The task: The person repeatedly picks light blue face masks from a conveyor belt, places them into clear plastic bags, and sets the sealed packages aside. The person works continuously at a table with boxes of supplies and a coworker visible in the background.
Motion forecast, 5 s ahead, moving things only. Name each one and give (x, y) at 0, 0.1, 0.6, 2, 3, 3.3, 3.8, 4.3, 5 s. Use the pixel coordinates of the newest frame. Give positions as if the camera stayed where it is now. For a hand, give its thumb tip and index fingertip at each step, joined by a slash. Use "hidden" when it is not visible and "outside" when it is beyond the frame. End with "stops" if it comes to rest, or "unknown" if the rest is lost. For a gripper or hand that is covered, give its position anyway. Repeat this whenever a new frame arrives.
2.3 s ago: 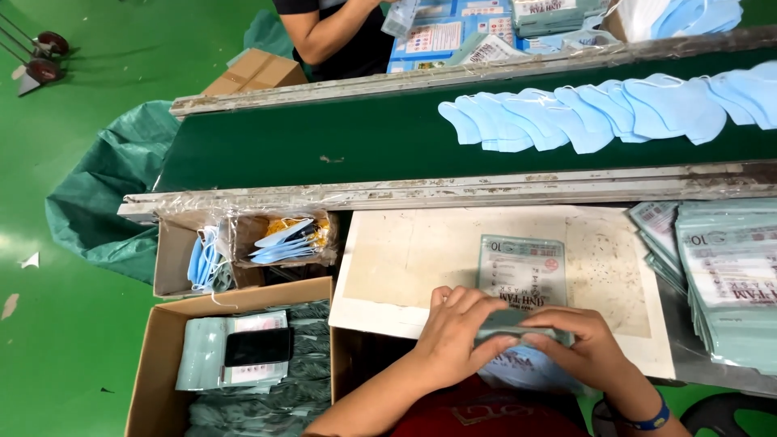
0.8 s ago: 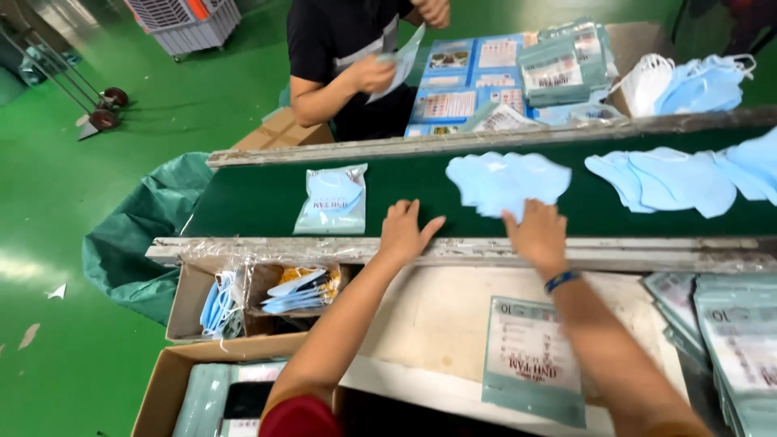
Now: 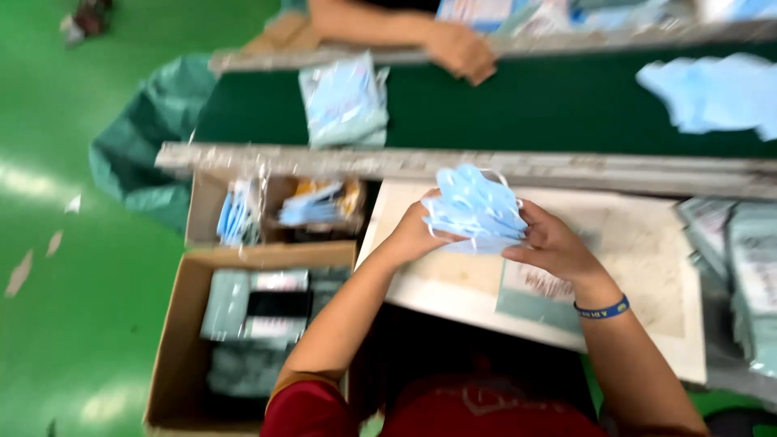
stack of light blue masks: (476, 211) (460, 250) (442, 289) (494, 262) (524, 369) (511, 357) (496, 267) (546, 367) (541, 372)
printed clear plastic bag: (543, 282) (543, 282) (543, 282) (543, 282) (548, 258) (549, 252) (556, 271) (554, 358) (541, 356)
left hand: (467, 241)/(465, 204) (453, 274)/(449, 222) (443, 287)/(441, 261) (466, 300)/(459, 243) (505, 375)/(515, 369) (499, 361)/(512, 350) (501, 277)/(497, 268) (515, 357)/(532, 353) (530, 322)/(521, 309)
right hand: (502, 246)/(499, 206) (478, 277)/(476, 245) (482, 301)/(478, 272) (484, 291)/(480, 264) (548, 304)/(542, 288) (535, 284)/(521, 273) (503, 292)/(509, 258) (517, 332)/(514, 287) (548, 311)/(542, 309)

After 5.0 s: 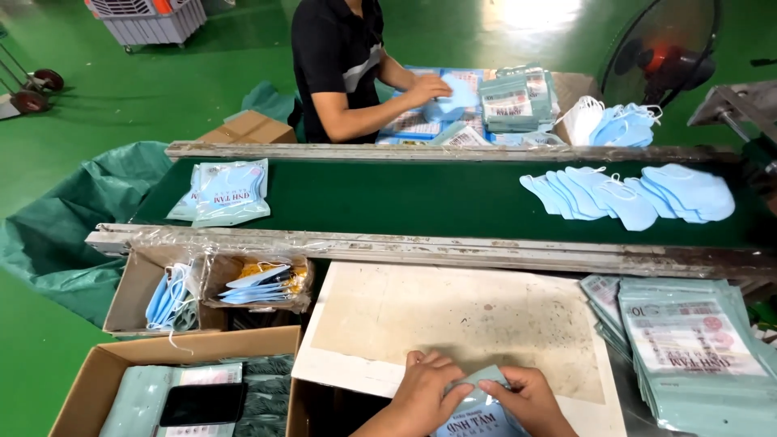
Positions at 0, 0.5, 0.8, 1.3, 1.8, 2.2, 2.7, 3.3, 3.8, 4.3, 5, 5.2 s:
stack of light blue masks: (480, 415) (481, 407) (466, 375) (236, 191) stops
printed clear plastic bag: (480, 410) (482, 403) (469, 368) (247, 192) stops
stack of light blue masks: (571, 194) (571, 194) (571, 194) (571, 194) (514, 148) (529, 149) (466, 302) (466, 333) (449, 355) (512, 359) (312, 277) (272, 253)
stack of empty printed bags: (690, 344) (690, 344) (690, 344) (690, 344) (690, 344) (690, 344) (690, 344) (690, 344) (678, 327) (558, 315) (467, 356) (485, 327)
left hand: (469, 394)/(460, 382) (465, 389)/(451, 388) (443, 347)/(444, 338) (389, 324)/(383, 310) (427, 217)/(408, 200) (488, 192)/(462, 175) (428, 345)/(428, 300) (431, 382)/(424, 339) (411, 381)/(416, 368) (480, 413)/(495, 388) (344, 305)/(341, 291) (273, 272)/(262, 259)
right hand: (485, 387)/(480, 386) (507, 381)/(502, 373) (545, 344)/(536, 335) (546, 257)/(556, 237) (489, 207)/(512, 188) (483, 204)/(503, 193) (457, 350)/(450, 297) (448, 365)/(440, 350) (676, 334)/(721, 342) (576, 356)/(594, 343) (516, 372)/(507, 346) (515, 348)/(535, 333)

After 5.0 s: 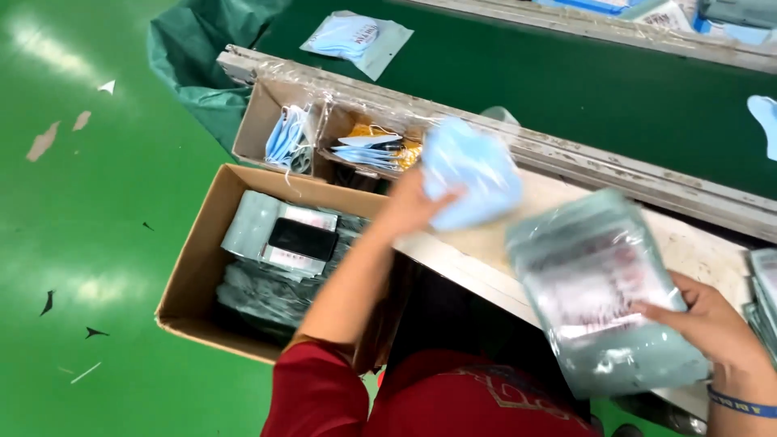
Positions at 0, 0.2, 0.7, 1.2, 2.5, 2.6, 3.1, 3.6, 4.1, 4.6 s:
stack of light blue masks: (470, 172) (386, 118) (547, 247) (537, 264) (570, 289) (577, 273) (581, 258) (616, 313) (598, 339) (591, 334)
stack of empty printed bags: (597, 291) (626, 264) (657, 257) stops
printed clear plastic bag: hidden hidden (617, 271) (617, 271) (716, 291) (698, 310) (659, 264) (603, 313) (599, 329) (591, 327)
left hand: (459, 194)/(458, 177) (383, 136)/(373, 120) (531, 271)/(540, 232) (510, 264)/(516, 243) (559, 281)/(567, 268) (568, 272)/(575, 263) (567, 265)/(574, 260) (549, 332)/(559, 330) (600, 313)/(606, 273) (585, 316)/(577, 309)
right hand: (635, 314)/(633, 283) (642, 288)/(673, 278) (540, 280)/(536, 254) (575, 317)/(577, 293) (606, 286)/(614, 264) (588, 284)/(608, 255) (569, 288)/(587, 253) (537, 337)/(540, 303) (596, 317)/(591, 310) (599, 321)/(595, 314)

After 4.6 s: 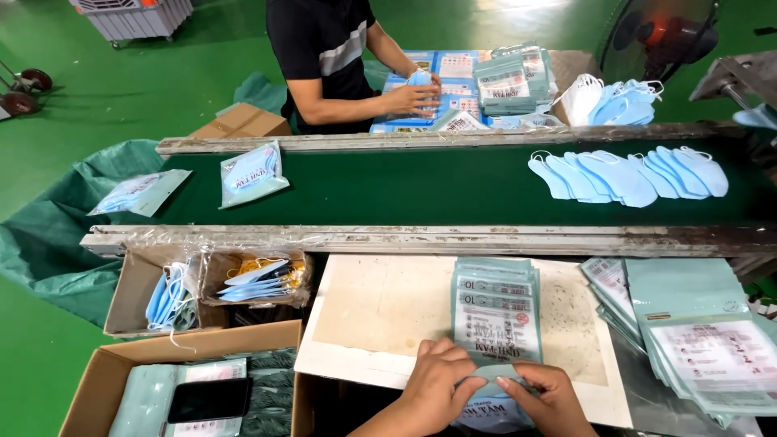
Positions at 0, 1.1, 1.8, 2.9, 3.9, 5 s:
stack of light blue masks: (495, 403) (320, 167) stops
printed clear plastic bag: (495, 397) (243, 209) stops
stack of light blue masks: (591, 177) (511, 180) (443, 260) (418, 361) outside (458, 350)
left hand: (481, 387)/(474, 384) (451, 238)/(430, 219) (441, 283)/(435, 250) outside/(399, 355) outside (459, 373)/(457, 362)
right hand: (504, 388)/(500, 383) (513, 205)/(529, 195) (474, 279)/(463, 247) (418, 391)/(413, 362) (504, 385)/(503, 372) (466, 380)/(464, 343)

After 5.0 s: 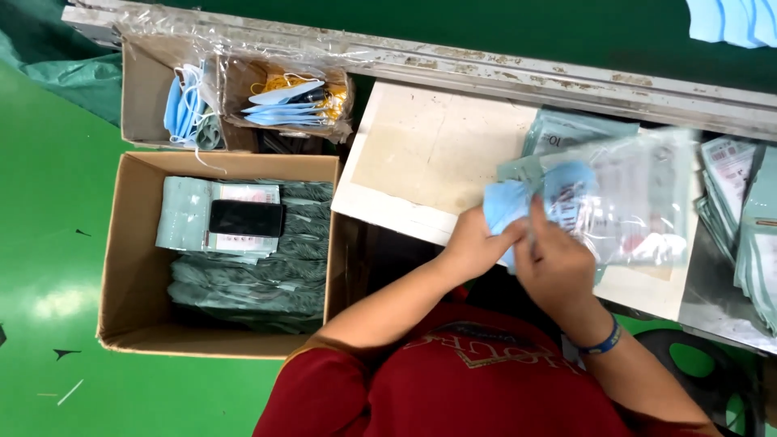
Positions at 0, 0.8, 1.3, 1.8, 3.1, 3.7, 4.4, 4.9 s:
stack of light blue masks: (534, 204) (548, 260) (554, 272) outside outside stops
printed clear plastic bag: (607, 200) (559, 254) (571, 261) outside outside stops
stack of light blue masks: hidden hidden hidden outside (507, 116) (456, 193) (429, 225) (439, 192)
left hand: (520, 225)/(519, 212) (523, 266)/(518, 254) (535, 252)/(538, 240) (403, 136)/(411, 126) (484, 150)/(490, 70) (454, 214)/(447, 163) (415, 220)/(421, 203) (427, 192)/(429, 178)
right hand: (530, 234)/(540, 196) (561, 266)/(558, 244) (576, 257)/(576, 250) (772, 75)/outside (531, 166)/(523, 115) (455, 216)/(458, 180) (480, 184)/(483, 152) (512, 105)/(533, 85)

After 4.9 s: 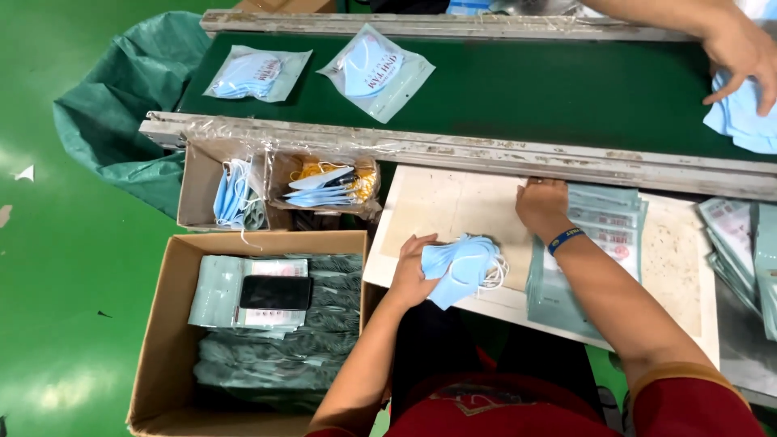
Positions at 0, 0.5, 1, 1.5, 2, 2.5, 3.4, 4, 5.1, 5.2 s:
stack of light blue masks: (461, 268) (453, 265) (449, 326) (469, 307) (476, 325) (486, 313) (492, 259) (594, 373) (584, 329) (542, 269)
printed clear plastic bag: (585, 267) (585, 267) (476, 209) (505, 213) (497, 213) (502, 204) (543, 252) (590, 365) (596, 321) (549, 249)
left hand: (450, 268)/(451, 256) (440, 267)/(443, 253) (430, 318)/(437, 295) (463, 311)/(473, 282) (471, 323)/(480, 299) (486, 316)/(483, 284) (488, 275)/(488, 261) (579, 373)/(577, 365) (568, 299)/(561, 299) (502, 244)/(504, 236)
right hand: (519, 190)/(535, 172) (582, 293)/(585, 278) (453, 249)/(452, 228) (479, 264)/(483, 260) (482, 254)/(488, 247) (478, 230)/(476, 216) (494, 288)/(491, 250) (587, 366)/(577, 333) (654, 288)/(647, 282) (661, 275)/(651, 265)

